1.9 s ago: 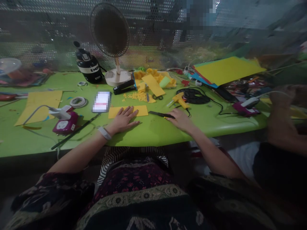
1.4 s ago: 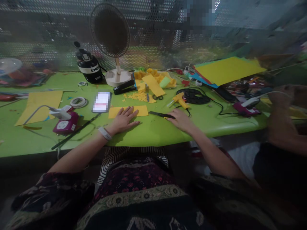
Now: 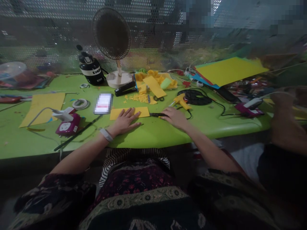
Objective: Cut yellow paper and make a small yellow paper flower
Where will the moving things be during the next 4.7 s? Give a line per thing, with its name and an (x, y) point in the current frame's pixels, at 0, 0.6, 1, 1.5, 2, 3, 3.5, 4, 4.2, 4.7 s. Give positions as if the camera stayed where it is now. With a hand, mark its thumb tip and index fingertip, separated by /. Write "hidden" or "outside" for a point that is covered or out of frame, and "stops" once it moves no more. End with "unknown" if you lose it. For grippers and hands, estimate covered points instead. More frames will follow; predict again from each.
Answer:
black and yellow utility knife: (161, 115) (161, 113) (162, 113) (162, 113) (159, 114) (155, 115) (152, 114) (150, 115) (150, 116) (146, 115)
left hand: (140, 123)/(140, 112) (139, 118)/(141, 109) (139, 119)/(140, 108) (140, 119)/(140, 108) (140, 119)/(140, 108) (139, 115)/(140, 107) (131, 114)/(124, 112) stops
right hand: (161, 116)/(158, 115) (160, 114)/(157, 113) (160, 114)/(156, 112) (160, 115)/(157, 113) (159, 116)/(156, 114) (154, 117)/(151, 115) (153, 117)/(150, 114) (151, 117)/(148, 116) (151, 118)/(148, 116) (148, 118)/(145, 116)

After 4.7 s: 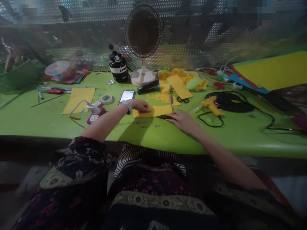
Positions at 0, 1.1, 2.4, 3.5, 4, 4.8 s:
black and yellow utility knife: (167, 117) (163, 118) (150, 118) (167, 128) (171, 128) (171, 128)
folded yellow paper strip: (153, 111) (153, 111) (152, 111) (151, 111) (156, 112) (183, 87)
left hand: (151, 113)/(145, 113) (151, 113)/(145, 113) (151, 113)/(145, 113) (148, 116)/(149, 107) (150, 111)/(153, 109) (152, 103)/(153, 92)
right hand: (169, 120)/(165, 118) (162, 120)/(160, 118) (151, 120)/(149, 118) (169, 126)/(167, 120) (161, 111)/(161, 111) (188, 87)/(190, 87)

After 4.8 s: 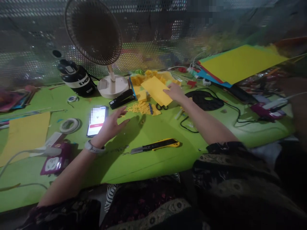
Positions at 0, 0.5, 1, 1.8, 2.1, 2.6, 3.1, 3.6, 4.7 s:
folded yellow paper strip: (158, 91) (157, 90) (157, 91) (161, 82) (150, 102) (128, 125) (124, 118) (127, 121) (124, 121)
left hand: (129, 120)/(127, 107) (130, 124)/(130, 113) (131, 124)/(131, 116) unknown
right hand: (164, 91)/(166, 90) (164, 87)/(166, 90) (165, 86)/(166, 90) (168, 79)/(168, 85) (151, 99)/(153, 99) (140, 129)/(130, 119) (136, 134)/(136, 134) (134, 133)/(144, 134) (135, 135)/(135, 130)

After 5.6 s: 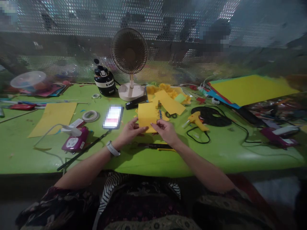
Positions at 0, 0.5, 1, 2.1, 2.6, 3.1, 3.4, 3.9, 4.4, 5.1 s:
folded yellow paper strip: (147, 117) (147, 116) (147, 115) (146, 119) (145, 120) (144, 119) (143, 119) (147, 119) (143, 123) (137, 122)
left hand: (149, 128)/(147, 120) (149, 128)/(146, 118) (148, 128)/(145, 119) (148, 130)/(143, 120) (147, 130)/(141, 117) (146, 130)/(141, 118) (146, 131)/(142, 121) (138, 127)/(134, 112) (139, 123)/(137, 114) (135, 120)/(129, 119)
right hand: (149, 125)/(155, 129) (149, 124)/(153, 127) (149, 124)/(154, 127) (145, 127)/(150, 130) (146, 130)/(149, 131) (149, 131)/(151, 131) (148, 132)/(150, 133) (149, 128)/(154, 129) (147, 133)/(150, 134) (159, 152)/(158, 143)

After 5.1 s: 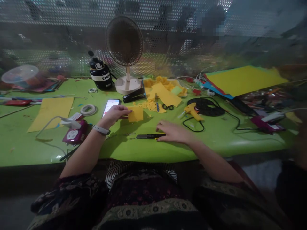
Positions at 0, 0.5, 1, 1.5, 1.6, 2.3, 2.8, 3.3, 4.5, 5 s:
black and yellow utility knife: (155, 136) (169, 126) (168, 124) (160, 117) (159, 120) (159, 123) (159, 120) (159, 120) (159, 124) (158, 126)
folded yellow paper strip: (135, 114) (136, 114) (137, 116) (138, 117) (138, 117) (140, 117) (139, 118) stops
left hand: (133, 112)/(128, 112) (132, 112)/(127, 112) (134, 114)/(129, 114) (135, 116)/(130, 116) (135, 117)/(131, 117) (138, 117)/(133, 117) (138, 120)/(135, 116) (141, 125)/(145, 118) (140, 127)/(147, 121) (140, 125)/(146, 120)
right hand: (157, 141)/(156, 134) (171, 131)/(170, 128) (171, 126)/(171, 125) (161, 120)/(159, 118) (160, 123)/(158, 121) (161, 125)/(161, 122) (159, 124)/(158, 120) (160, 122)/(159, 121) (162, 127)/(159, 125) (161, 128)/(158, 127)

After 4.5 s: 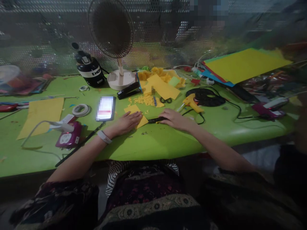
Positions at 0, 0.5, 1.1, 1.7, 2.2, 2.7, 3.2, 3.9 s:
black and yellow utility knife: (157, 119) (157, 122) (153, 124) (150, 132) stops
folded yellow paper strip: (137, 116) (137, 117) (137, 116) (137, 118) (136, 118) (137, 118) (136, 116) (133, 110)
small yellow paper offcut: hidden hidden hidden (144, 124) (143, 125) (143, 126) (155, 106) (157, 103)
left hand: (138, 124)/(144, 117) (137, 122)/(144, 116) (137, 121)/(143, 115) (139, 124)/(137, 109) (139, 127)/(138, 111) (139, 126)/(138, 111) (138, 124)/(137, 110) (128, 106)/(127, 117)
right hand: (160, 122)/(157, 120) (159, 124)/(156, 122) (156, 126)/(153, 124) (145, 122)/(145, 118) (141, 123)/(141, 118) (141, 123)/(143, 120) (153, 107)/(153, 103) (139, 116)/(137, 115)

